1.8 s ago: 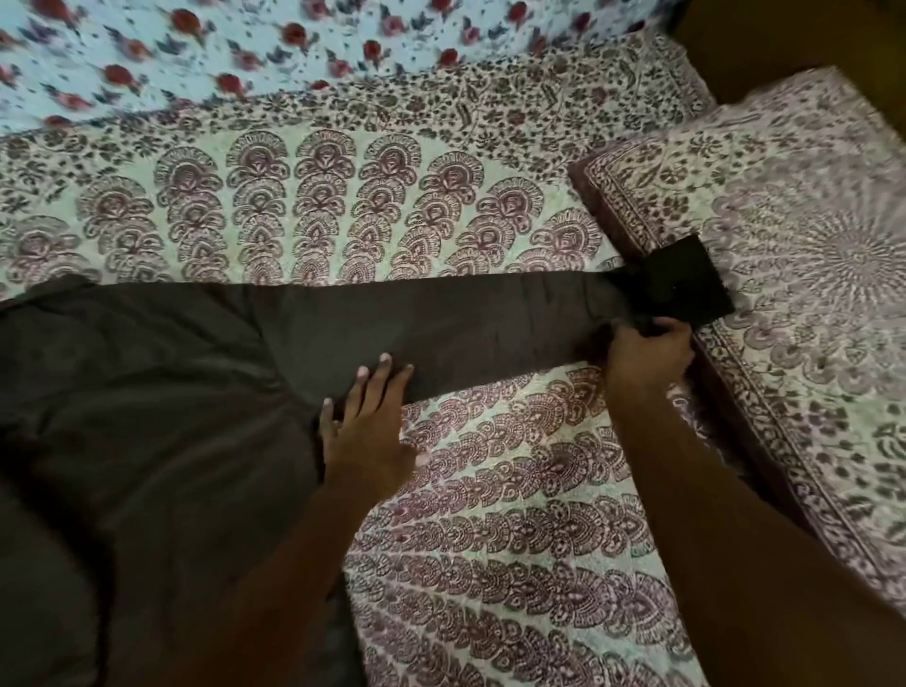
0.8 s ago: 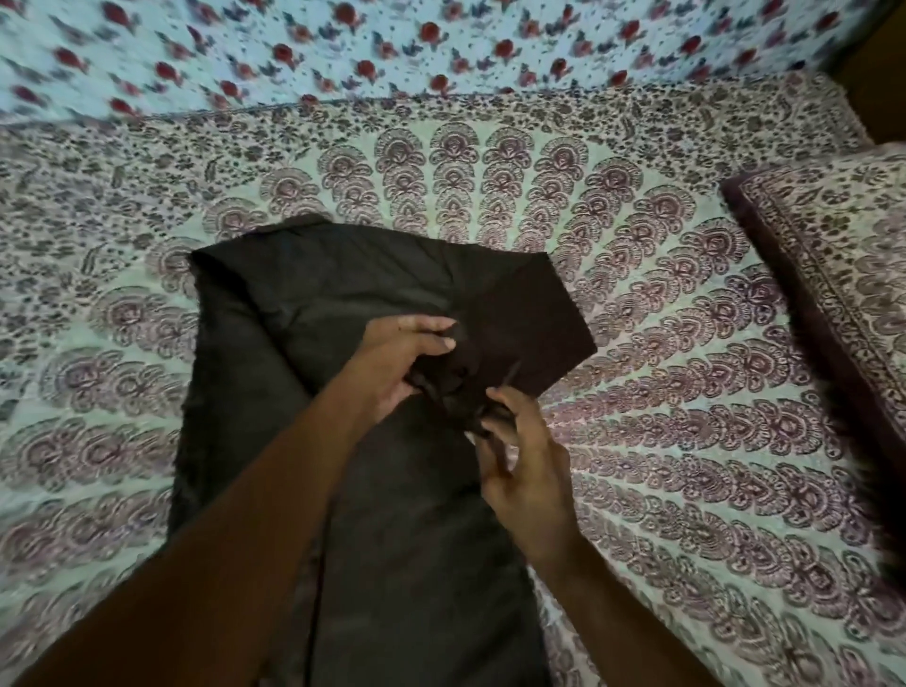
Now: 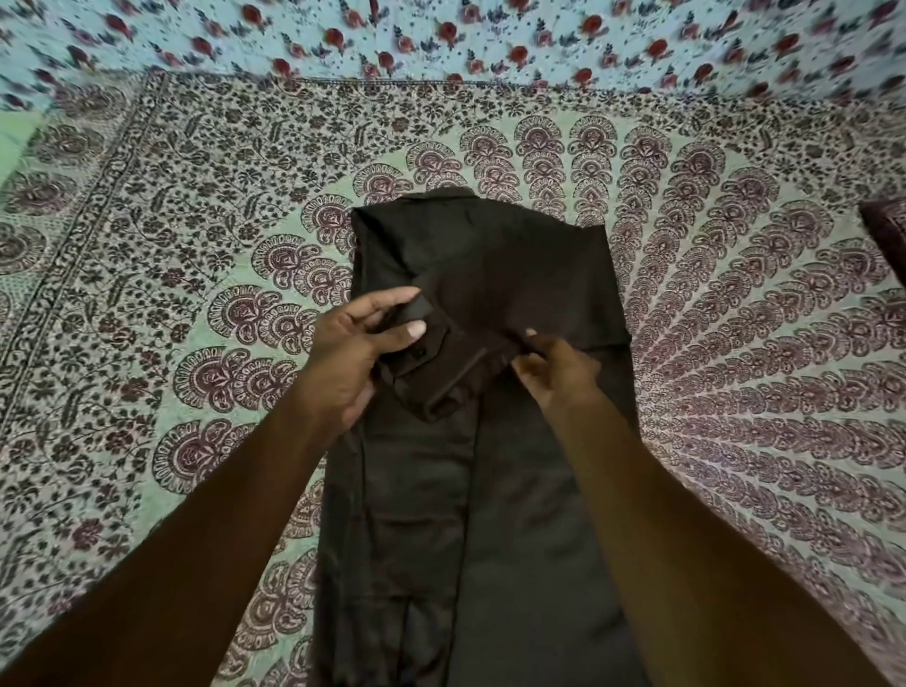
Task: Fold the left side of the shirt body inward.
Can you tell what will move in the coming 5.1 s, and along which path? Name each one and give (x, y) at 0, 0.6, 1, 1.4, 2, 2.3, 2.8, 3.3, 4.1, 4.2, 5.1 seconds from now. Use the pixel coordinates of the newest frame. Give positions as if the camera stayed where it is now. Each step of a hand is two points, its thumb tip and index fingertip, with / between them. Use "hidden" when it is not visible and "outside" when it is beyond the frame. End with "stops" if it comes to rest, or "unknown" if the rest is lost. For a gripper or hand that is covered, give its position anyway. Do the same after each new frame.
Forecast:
dark brown long-sleeved shirt: (481, 446) (475, 444) (479, 431) (478, 424) (475, 420) (469, 418) (471, 421) (473, 426) (469, 442) (469, 442) (470, 455)
left hand: (420, 333)/(414, 293) (341, 331)/(340, 295) (269, 301)/(286, 293) (274, 300)/(265, 304) (271, 338)/(257, 312) (330, 340)/(328, 317) (361, 341)/(361, 318) (565, 413)/(584, 406) (576, 553)/(574, 507) (563, 554)/(563, 505) (564, 649)/(578, 533)
right hand: (522, 339)/(552, 342) (487, 340)/(507, 335) (467, 330)/(483, 326) (464, 343)/(479, 338) (462, 341)/(479, 332) (498, 361)/(512, 340) (526, 390)/(552, 355) (586, 482)/(604, 457) outside/(594, 683) outside outside

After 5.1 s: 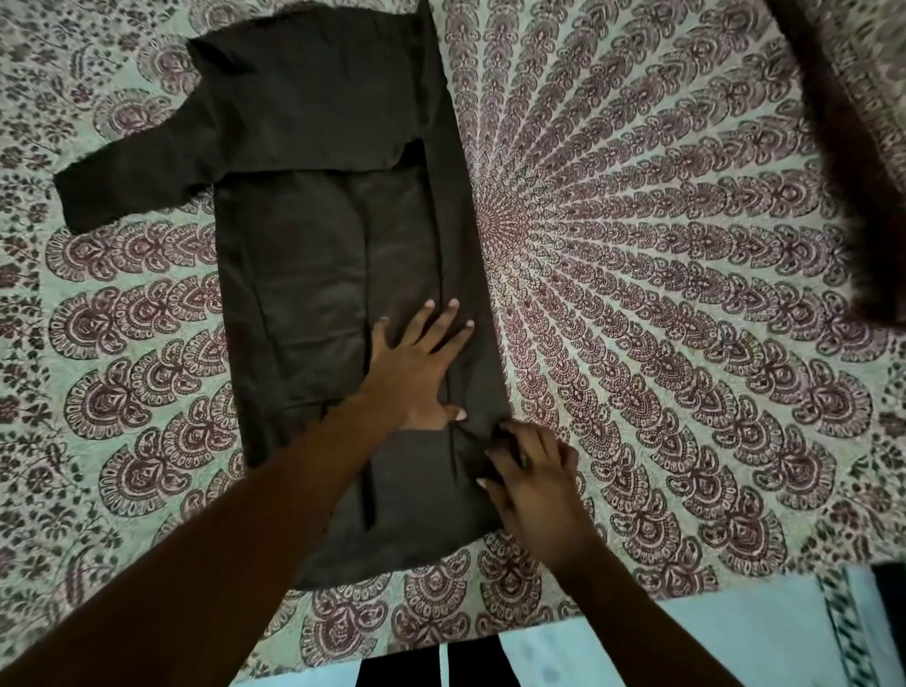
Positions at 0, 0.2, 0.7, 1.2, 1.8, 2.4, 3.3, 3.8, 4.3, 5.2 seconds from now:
dark brown long-sleeved shirt: (357, 269) (356, 270) (353, 269) (349, 257) (351, 271) (351, 271) (351, 271) (372, 255) (347, 248) (356, 251)
left hand: (466, 413)/(468, 318) (458, 416)/(461, 316) (451, 329)/(438, 272) (435, 235)/(442, 194) (455, 262)/(444, 209) (460, 434)/(460, 355) (253, 276)/(249, 247) (131, 203)/(120, 147) (251, 227)/(276, 212) (352, 210)/(352, 200)
right hand: (489, 482)/(494, 456) (465, 489)/(470, 469) (477, 437)/(465, 405) (435, 301)/(460, 260) (424, 461)/(443, 395) (484, 511)/(506, 446) (349, 284)/(355, 274) (230, 182)/(238, 178) (282, 76)/(292, 147) (404, 127)/(400, 110)

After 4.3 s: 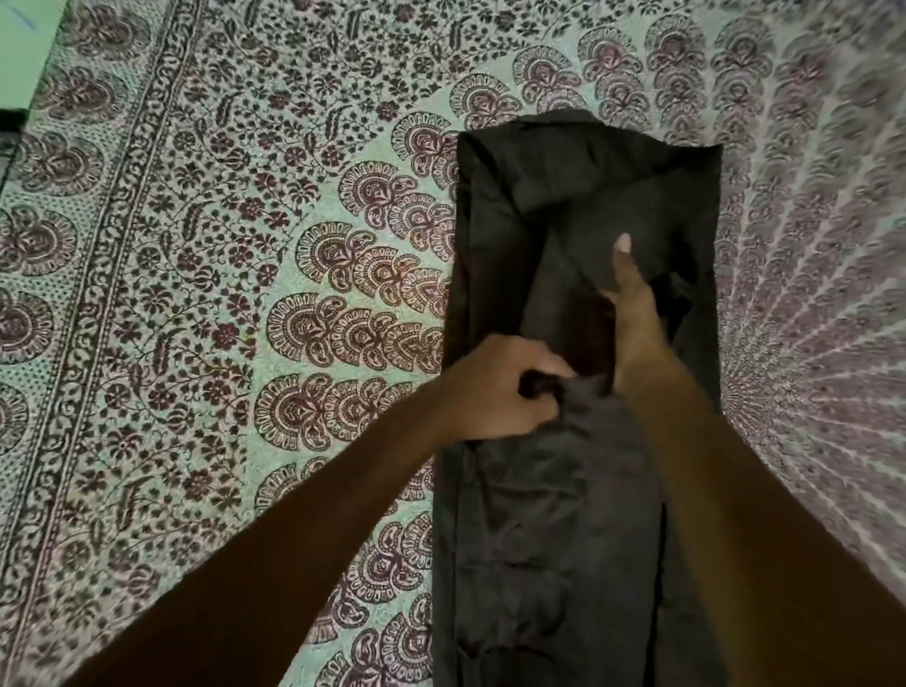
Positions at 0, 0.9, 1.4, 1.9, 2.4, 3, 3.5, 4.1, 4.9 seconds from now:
dark brown long-sleeved shirt: (583, 397) (593, 404) (573, 392) (572, 392) (568, 388) (573, 389) (577, 407) (578, 426) (584, 448)
left hand: (547, 400)/(573, 386) (672, 417)/(674, 405) (730, 530)/(759, 493) (656, 382)/(622, 366) (675, 270)/(635, 257) (681, 259)/(656, 235) (661, 325)/(647, 285) (646, 486)/(627, 495) (643, 641)/(634, 612)
right hand: (611, 237)/(559, 282) (716, 312)/(723, 297) (689, 376)/(692, 361) (701, 422)/(726, 425) (709, 443)/(729, 441) (697, 485)/(700, 469) (703, 535)/(705, 507) (697, 587)/(718, 588) (706, 657)/(727, 645)

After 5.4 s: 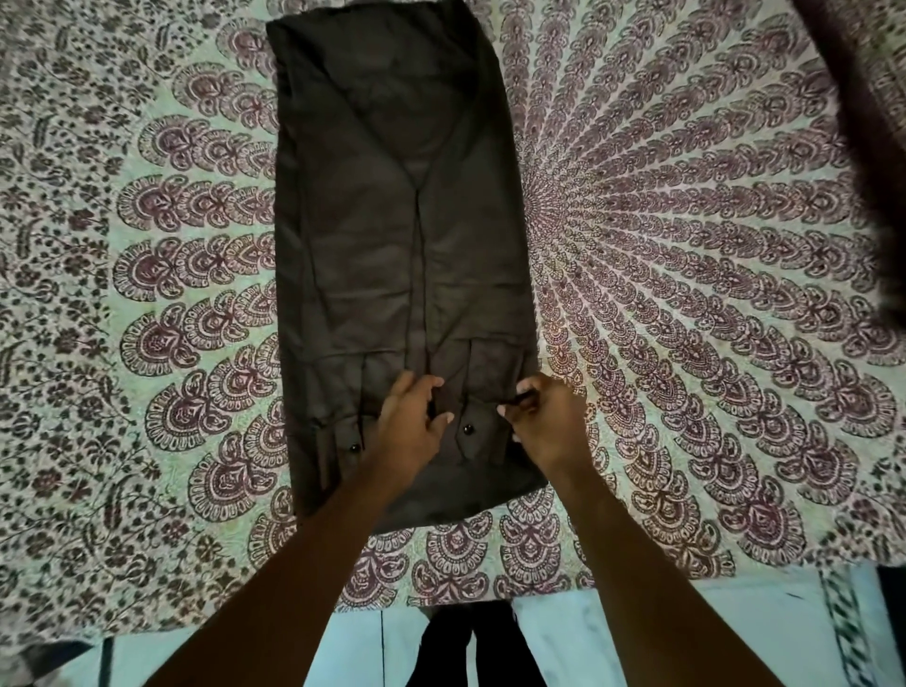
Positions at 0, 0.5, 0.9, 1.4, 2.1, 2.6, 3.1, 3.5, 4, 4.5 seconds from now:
dark brown long-sleeved shirt: (408, 262) (407, 270) (406, 276) (402, 282) (404, 257) (395, 246) (396, 255) stops
left hand: (448, 417)/(440, 388) (459, 419)/(446, 384) (446, 343)/(438, 325) (441, 189)/(429, 166) (443, 48)/(445, 29) (474, 61)/(458, 40) (480, 110)/(456, 35) (470, 80)/(464, 89) (464, 94)/(447, 83) (465, 100)/(451, 86)
right hand: (498, 412)/(510, 398) (514, 411)/(519, 393) (515, 339)/(529, 331) (495, 166)/(509, 166) (477, 42)/(483, 56) (477, 23)/(485, 42) (497, 45)/(498, 29) (489, 46)/(489, 15) (480, 35)/(482, 22) (484, 41)/(475, 20)

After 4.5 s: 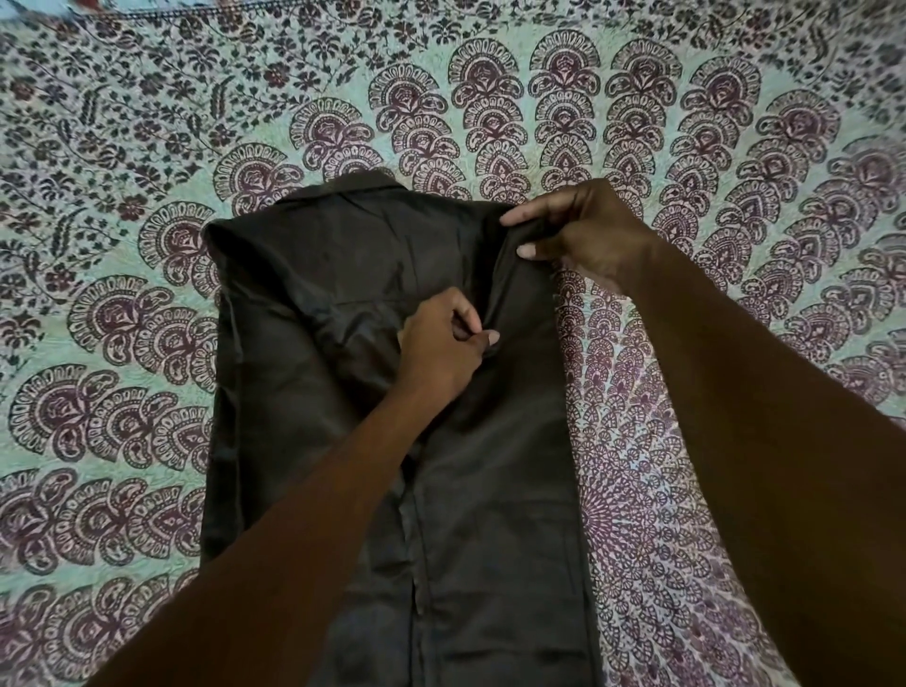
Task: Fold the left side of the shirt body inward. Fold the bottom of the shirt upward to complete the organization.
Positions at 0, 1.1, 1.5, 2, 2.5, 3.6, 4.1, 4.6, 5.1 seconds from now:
dark brown long-sleeved shirt: (396, 489) (399, 484) (402, 498) (402, 498) (402, 498) (412, 594) (406, 640) outside outside
left hand: (495, 334)/(475, 330) (484, 330)/(475, 330) (482, 343)/(480, 339) (473, 502)/(468, 436) (485, 656)/(471, 572) outside outside outside outside
right hand: (524, 257)/(510, 225) (533, 287)/(530, 275) (529, 403)/(539, 340) (512, 543)/(528, 476) outside/(557, 606) outside outside outside outside

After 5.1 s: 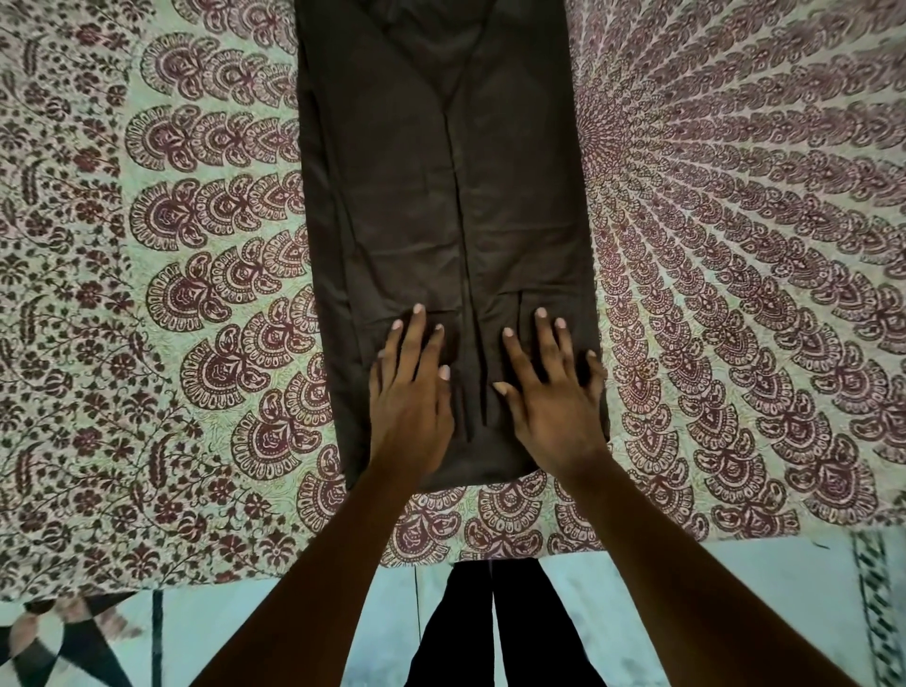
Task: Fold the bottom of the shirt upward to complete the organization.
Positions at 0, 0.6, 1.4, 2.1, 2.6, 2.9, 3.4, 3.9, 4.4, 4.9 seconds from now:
dark brown long-sleeved shirt: (450, 198) (450, 198) (449, 211) (445, 212) (444, 151) (440, 99) (441, 100) (437, 95) stops
left hand: (441, 368)/(434, 329) (405, 393)/(363, 350) (380, 409)/(351, 398) (366, 419)/(401, 391) (355, 325)/(367, 296) (342, 203)/(349, 195) (336, 172)/(343, 185) (318, 147)/(284, 156) (407, 185)/(392, 135) (345, 306)/(365, 226)
right hand: (505, 380)/(517, 333) (523, 401)/(558, 346) (556, 383)/(590, 367) (603, 422)/(563, 379) (583, 318)/(559, 295) (575, 189)/(565, 177) (532, 105)/(549, 144) (548, 116)/(566, 95) (494, 180)/(507, 130) (546, 278)/(527, 206)

